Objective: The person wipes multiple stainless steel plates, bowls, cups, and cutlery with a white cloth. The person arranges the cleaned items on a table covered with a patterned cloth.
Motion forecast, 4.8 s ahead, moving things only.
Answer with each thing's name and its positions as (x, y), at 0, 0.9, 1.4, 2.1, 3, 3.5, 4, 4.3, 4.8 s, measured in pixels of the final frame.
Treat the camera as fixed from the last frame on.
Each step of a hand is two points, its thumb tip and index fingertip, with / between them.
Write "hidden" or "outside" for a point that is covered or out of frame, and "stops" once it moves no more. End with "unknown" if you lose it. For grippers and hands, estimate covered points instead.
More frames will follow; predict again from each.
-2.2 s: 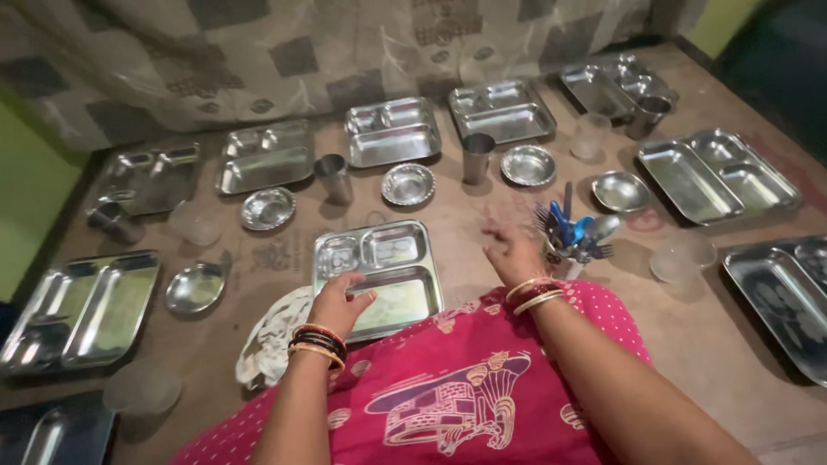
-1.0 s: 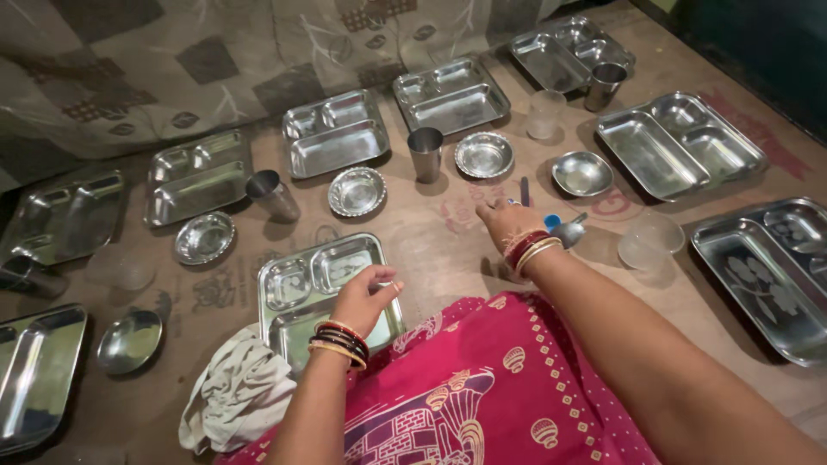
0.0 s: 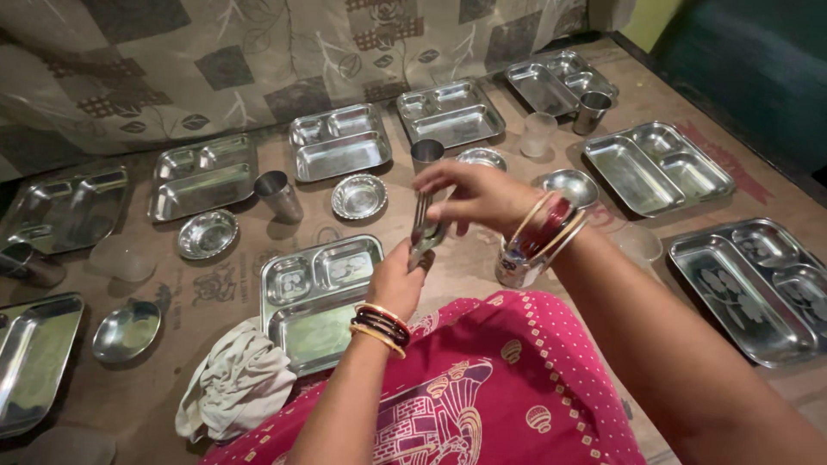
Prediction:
yellow-handled fork: (421, 232) (430, 252) (430, 222) (350, 291) (284, 306) (313, 325) (389, 303) (403, 293) (401, 284)
pair of yellow-handled forks: hidden hidden (481, 233) (382, 278) (313, 312) (344, 322) (407, 299) (418, 293) (422, 301)
steel spoon: (428, 236) (436, 246) (429, 218) (334, 258) (275, 292) (300, 299) (376, 284) (393, 276) (391, 274)
left hand: (430, 257)/(424, 250) (438, 275)/(438, 273) (451, 248)/(453, 239) (359, 282)/(379, 275) (307, 310)/(317, 311) (330, 312)/(341, 321) (394, 309)/(393, 307) (406, 303)/(404, 302) (409, 302)/(409, 296)
right hand: (434, 213)/(419, 191) (528, 254)/(520, 251) (508, 216)/(498, 205) (398, 228)/(396, 221) (304, 287)/(306, 291) (332, 285)/(335, 297) (407, 267)/(398, 273) (419, 264)/(409, 266) (424, 268)/(415, 270)

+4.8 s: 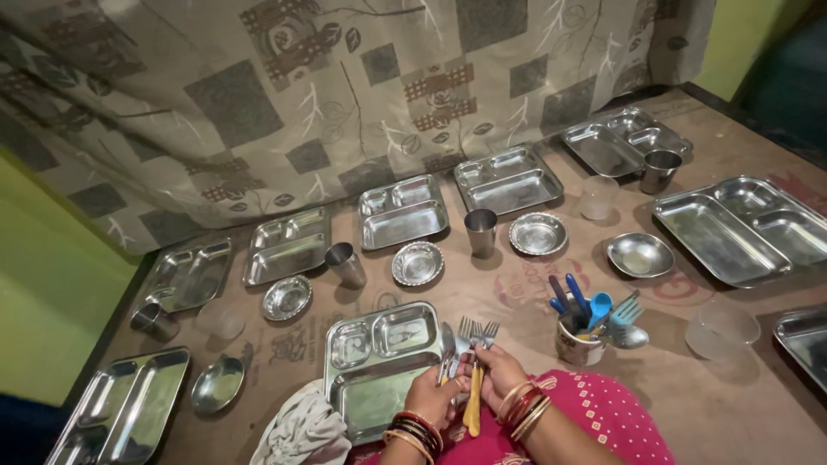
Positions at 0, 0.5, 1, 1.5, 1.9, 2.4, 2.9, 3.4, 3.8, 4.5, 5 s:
yellow-handled fork: (455, 362) (451, 363) (448, 361) (320, 333) (264, 351) (276, 342) (276, 356) (323, 369) (355, 402) (371, 396) (376, 417)
pair of yellow-handled forks: (477, 380) (480, 380) (536, 304) (572, 188) (424, 202) (279, 265) (230, 302) (382, 353) (378, 363) (397, 379) (413, 404)
steel spoon: (446, 350) (438, 351) (436, 366) (298, 317) (246, 350) (263, 343) (264, 345) (296, 352) (338, 361) (350, 365) (356, 376)
steel fork: hidden hidden hidden hidden hidden hidden hidden hidden hidden (376, 354) (381, 376)
left hand: (462, 381)/(463, 374) (455, 379)/(456, 375) (449, 378)/(451, 373) (326, 337)/(329, 331) (273, 361)/(274, 353) (286, 354)/(289, 350) (283, 358)/(285, 351) (321, 367)/(331, 356) (361, 384)/(372, 375) (372, 383)/(380, 372) (379, 396)/(384, 384)
right hand: (480, 346)/(471, 346) (478, 346)/(474, 349) (536, 280)/(538, 266) (557, 172)/(569, 171) (414, 217)/(418, 194) (275, 281)/(277, 265) (229, 317)/(220, 298) (361, 332)/(364, 328) (358, 359)/(357, 356) (381, 362)/(377, 356) (396, 373)/(393, 367)

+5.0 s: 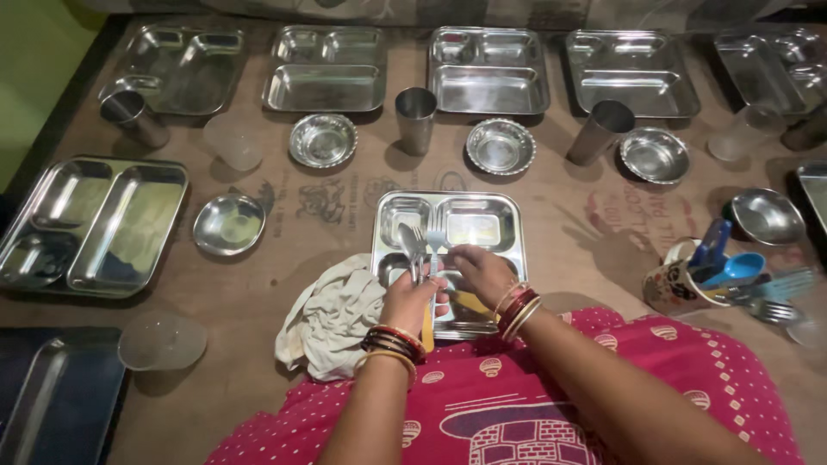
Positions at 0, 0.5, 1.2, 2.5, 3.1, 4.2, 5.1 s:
yellow-handled fork: (426, 300) (419, 270) (408, 293) (435, 275) (380, 291) (469, 295) (404, 314)
steel spoon: (412, 252) (418, 253) (405, 252) (439, 241) (383, 260) (477, 264) (405, 283)
steel fork: hidden hidden hidden (430, 243) (373, 261) (468, 264) (398, 288)
steel fork: (434, 258) (492, 238) (460, 281) (460, 281) (460, 281) (460, 281) hidden
yellow-handled fork: hidden hidden hidden outside (469, 266) hidden (468, 280)
yellow-handled fork: hidden hidden hidden hidden hidden (749, 290) (547, 250)
left hand: (437, 280)/(440, 269) (436, 282)/(440, 273) (406, 264)/(425, 269) (438, 245)/(437, 243) (384, 266)/(385, 264) (478, 267)/(478, 265) (407, 284)/(407, 279)
right hand: (458, 262)/(452, 253) (488, 227)/(480, 230) (486, 273)/(481, 255) (820, 230)/(824, 225) (517, 249)/(518, 246) (765, 277)/(766, 267) (613, 227)/(610, 225)

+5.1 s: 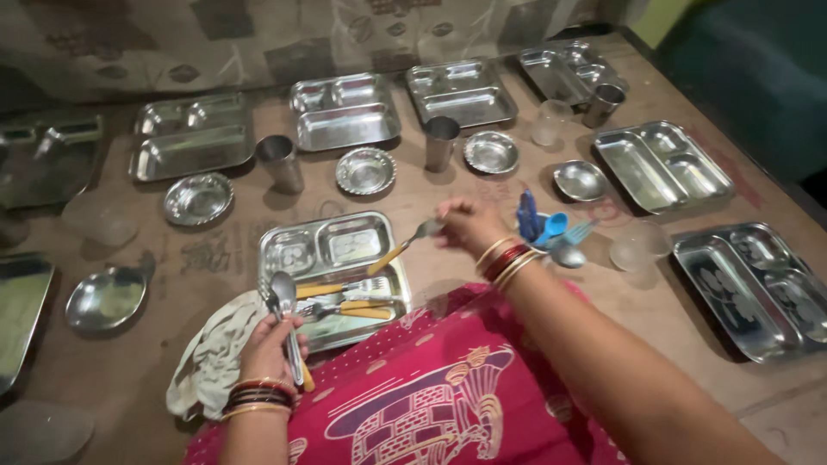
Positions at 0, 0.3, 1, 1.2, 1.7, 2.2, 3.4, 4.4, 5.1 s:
white cloth: (209, 357) (209, 357) (209, 357) (209, 357) (209, 357) (209, 357) (209, 357) (259, 346) (241, 340)
yellow-handled fork: (295, 346) (294, 325) (319, 326) (333, 323) (334, 328) (294, 317) (318, 311) stops
steel spoon: (288, 316) (307, 298) (320, 296) (321, 286) (486, 203) hidden hidden hidden hidden
steel fork: (282, 323) (297, 299) (314, 297) (317, 289) (486, 203) hidden (409, 219) hidden hidden
yellow-handled fork: (403, 247) (347, 288) (327, 291) stops
left hand: (289, 317)/(290, 312) (306, 308)/(309, 303) (326, 305)/(322, 294) (332, 302)/(328, 288) (324, 293)/(325, 281) (297, 302)/(293, 289) (293, 312)/(292, 310) (257, 314)/(234, 306) (216, 275)/(203, 292)
right hand: (444, 212)/(443, 211) (388, 275)/(384, 269) (364, 294)/(360, 291) (350, 327)/(353, 318) (504, 202)/(499, 201) (561, 222)/(564, 203) (445, 208)/(438, 204) (517, 216)/(521, 190) (330, 320)/(313, 273)

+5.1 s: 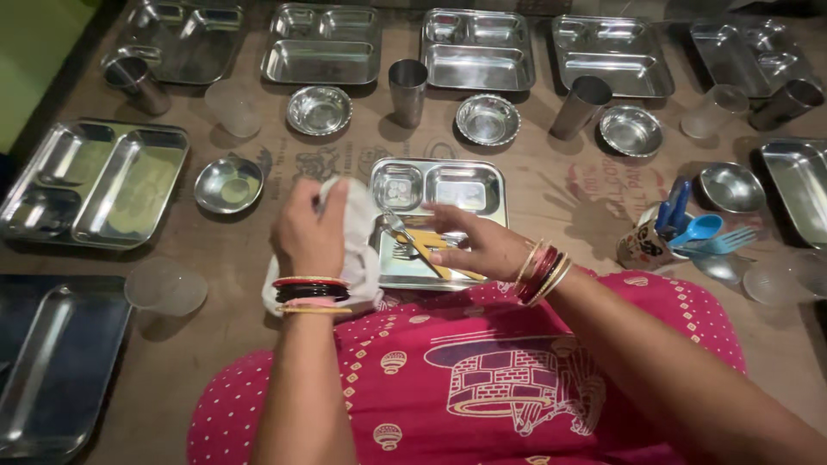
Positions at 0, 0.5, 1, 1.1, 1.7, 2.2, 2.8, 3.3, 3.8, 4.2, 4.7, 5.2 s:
white cloth: (346, 252) (624, 169) (575, 200) (564, 207) (543, 217) (551, 195) (545, 218) (497, 265) (503, 246) (527, 240) (566, 213) (558, 226)
yellow-handled fork: (419, 248) (419, 248) (405, 250) (402, 252) (496, 228) (517, 218) (514, 264) (460, 222) (447, 182) (419, 208) (527, 217) (503, 190)
left hand: (343, 182)/(325, 195) (446, 134)/(448, 134) (416, 255)/(394, 261) (414, 257)/(397, 262) (486, 236)/(489, 220) (512, 227)/(512, 219) (504, 224)/(497, 228) (442, 186)/(435, 192) (447, 179)/(455, 184) (416, 163)/(432, 163) (519, 215)/(513, 230) (492, 162)/(502, 144)
right hand: (433, 260)/(424, 209) (704, 111)/(629, 86) (617, 173)/(576, 162) (604, 176)/(563, 166) (545, 195)/(517, 193) (529, 169)/(542, 165) (515, 197)/(500, 205) (467, 261)/(455, 257) (466, 231)/(452, 231) (509, 215)/(490, 229) (531, 180)/(523, 177) (503, 195)/(484, 199)

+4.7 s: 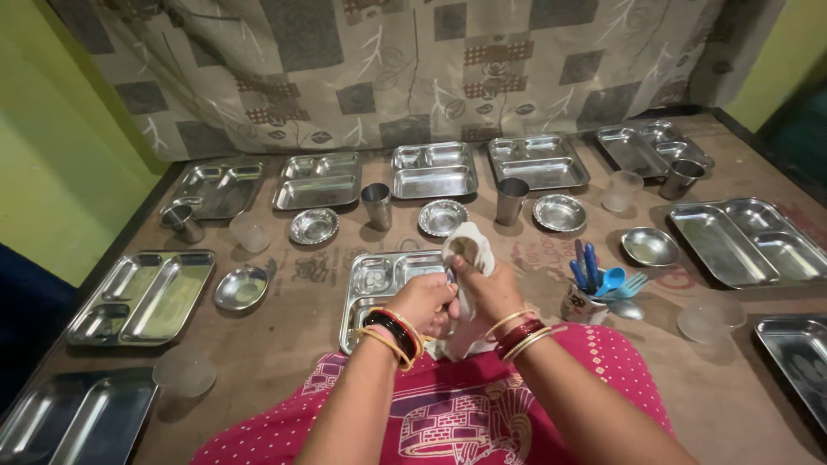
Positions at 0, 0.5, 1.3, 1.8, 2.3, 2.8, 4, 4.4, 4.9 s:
white cloth: (465, 278) (448, 284) (426, 319) (426, 323) (398, 358) stops
yellow-handled fork: (450, 287) (426, 268) (345, 284) (393, 355) (355, 318) (459, 235) (443, 228) stops
left hand: (455, 288)/(452, 301) (425, 251)/(433, 238) (336, 247)/(345, 246) (421, 314)/(423, 329) (344, 301)/(342, 299) (353, 292)/(362, 294) (351, 313)/(357, 316) (360, 313)/(364, 316) (364, 316)/(368, 320)
right hand: (457, 260)/(455, 260) (432, 273)/(423, 279) (419, 292)/(418, 303) (428, 285)/(431, 276) (383, 342)/(378, 343) (486, 249)/(482, 246) (429, 320)/(426, 312) (419, 339)/(419, 331) (417, 339)/(412, 328)

